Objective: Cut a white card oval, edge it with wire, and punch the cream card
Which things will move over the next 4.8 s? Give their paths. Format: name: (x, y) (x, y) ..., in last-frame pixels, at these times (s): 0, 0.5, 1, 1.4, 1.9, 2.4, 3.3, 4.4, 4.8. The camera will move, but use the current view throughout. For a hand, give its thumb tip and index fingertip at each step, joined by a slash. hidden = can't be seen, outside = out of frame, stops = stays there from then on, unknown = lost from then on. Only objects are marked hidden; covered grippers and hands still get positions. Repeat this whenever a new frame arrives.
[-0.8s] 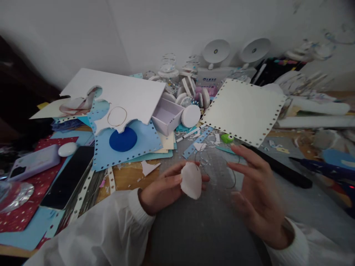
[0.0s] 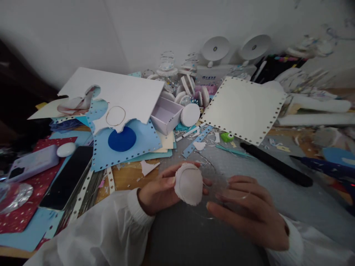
white card oval: (189, 184) (189, 188) (189, 187) (190, 187) (188, 190) (189, 193) (189, 194) (184, 197) (185, 203)
thin silver wire coil: (214, 191) (218, 190) (220, 193) (219, 194) (217, 192) (219, 197) (218, 195) (204, 218) (210, 218)
left hand: (178, 179)/(202, 166) (175, 186)/(202, 169) (177, 185)/(202, 166) (178, 186)/(203, 169) (176, 178)/(206, 177) (178, 180)/(207, 182) (177, 174)/(209, 190) (173, 173)/(208, 199) (176, 179)/(209, 206)
right hand: (216, 197)/(209, 210) (207, 198)/(208, 206) (207, 206)/(205, 218) (208, 211)/(202, 221) (202, 214)/(201, 226) (205, 210)/(196, 224) (205, 204)/(198, 221) (245, 193)/(246, 185) (239, 205)/(237, 190)

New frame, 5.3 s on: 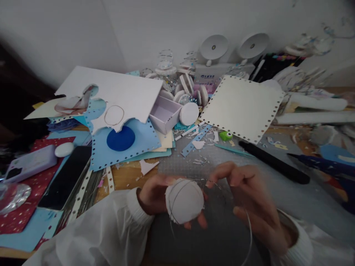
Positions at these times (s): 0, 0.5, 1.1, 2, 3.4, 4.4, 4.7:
white card oval: (185, 201) (183, 186) (185, 202) (186, 193) (185, 189) (198, 181) (193, 179)
thin silver wire coil: (211, 214) (210, 199) (215, 208) (212, 205) (203, 192) (211, 187) (205, 176)
left hand: (177, 179)/(209, 202) (170, 169)/(204, 179) (177, 183)/(209, 199) (175, 180)/(205, 184) (179, 166)/(200, 197) (179, 162)/(199, 186) (188, 182)/(189, 204)
right hand: (237, 205)/(233, 190) (228, 205)/(231, 195) (233, 200)/(210, 185) (221, 200)/(207, 187) (209, 202)/(201, 193) (219, 195)/(208, 194) (212, 190)/(204, 190)

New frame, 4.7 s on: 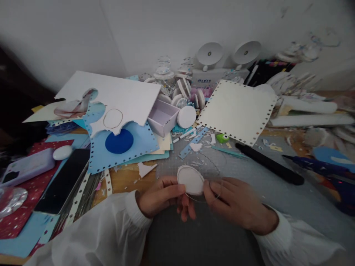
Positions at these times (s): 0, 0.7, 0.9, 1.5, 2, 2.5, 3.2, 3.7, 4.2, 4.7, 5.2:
white card oval: (191, 180) (193, 178) (191, 177) (197, 191) (195, 187) (199, 198) (195, 211) (199, 191) (199, 197) (194, 194) (188, 202)
thin silver wire coil: (202, 178) (197, 180) (191, 178) (205, 196) (206, 201) (214, 212) (212, 225) (217, 219) (216, 219) (195, 211) (188, 211)
left hand: (185, 184)/(187, 206) (188, 185)/(184, 202) (184, 182)/(178, 199) (189, 195)/(186, 208) (190, 192)/(187, 209) (195, 201)/(183, 217) (189, 207)/(181, 222) (184, 189)/(171, 217) (185, 197)/(183, 207) (184, 189)/(179, 196) (185, 196)/(169, 200)
right hand: (209, 192)/(202, 192) (218, 196)/(206, 193) (215, 188)/(212, 193) (209, 203)/(203, 215) (211, 202)/(201, 209) (207, 212)/(197, 215) (201, 199)/(205, 216) (206, 184)/(212, 201) (209, 191)/(213, 209) (216, 190)/(201, 202) (195, 199)/(204, 211)

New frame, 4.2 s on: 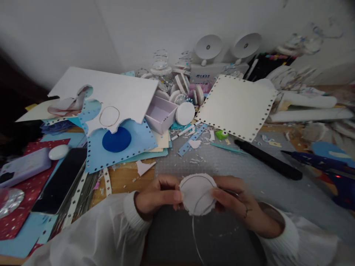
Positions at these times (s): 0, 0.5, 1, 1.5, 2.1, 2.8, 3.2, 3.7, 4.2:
white card oval: (198, 194) (192, 192) (187, 200) (190, 203) (189, 202) (193, 197) (195, 195) (195, 180) (188, 185)
thin silver wire coil: (215, 216) (193, 209) (187, 209) (198, 213) (191, 217) (195, 214) (201, 215) (207, 190) (196, 193)
left hand: (183, 195)/(181, 206) (183, 187)/(177, 194) (183, 194)/(168, 199) (189, 204)/(170, 204) (183, 192)/(170, 197) (179, 179)/(167, 201) (185, 187)/(173, 206) (184, 197)/(187, 158) (180, 206)/(193, 172)
right hand: (208, 189)/(212, 207) (214, 188)/(200, 200) (194, 197)/(203, 208) (200, 200)/(209, 209) (201, 192)/(202, 209) (202, 190)/(209, 211) (204, 189)/(208, 210) (205, 173)/(209, 198) (202, 179)/(200, 202)

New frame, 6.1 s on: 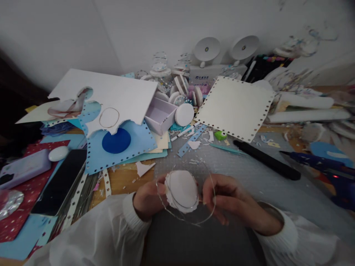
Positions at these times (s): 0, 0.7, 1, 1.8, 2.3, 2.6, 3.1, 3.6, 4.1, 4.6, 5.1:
white card oval: hidden (184, 196) (185, 194) (188, 191) (187, 200) (187, 201) (185, 200) (185, 200) (188, 207) (198, 182) (194, 174)
thin silver wire coil: (187, 197) (191, 199) (193, 197) (199, 191) (205, 204) (204, 203) (205, 201) (206, 203) (205, 213) (218, 186) (205, 180)
right hand: (212, 198)/(207, 203) (212, 190)/(212, 201) (216, 173)/(207, 176) (201, 185)/(204, 172) (204, 192)/(203, 191) (202, 194)/(202, 192) (200, 192)/(201, 190) (199, 189)/(199, 190) (199, 194)/(195, 184) (208, 173)/(208, 176) (204, 168)/(205, 173)

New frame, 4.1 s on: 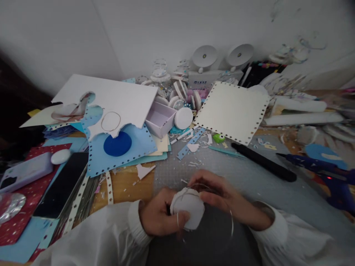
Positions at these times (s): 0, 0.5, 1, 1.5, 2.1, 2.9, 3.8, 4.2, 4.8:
white card oval: (187, 208) (198, 184) (194, 177) (188, 185) (190, 189) (182, 181) (182, 183) (184, 187) (185, 195)
thin silver wire coil: (204, 214) (216, 188) (204, 182) (209, 192) (212, 201) (193, 184) (192, 183) (196, 184) (196, 186)
left hand: (194, 215)/(186, 231) (170, 170)/(174, 186) (168, 166)/(171, 187) (179, 187)/(173, 201) (179, 186)/(171, 203) (174, 175)/(168, 194) (191, 212)/(185, 167) (189, 216)/(185, 172) (185, 220)/(190, 181)
right hand: (198, 195)/(195, 186) (207, 176)/(207, 178) (203, 170)/(204, 175) (198, 181)/(201, 184) (200, 190)/(206, 191) (193, 191)/(194, 193) (204, 194)/(201, 202) (204, 204)/(205, 209) (198, 206)/(205, 201)

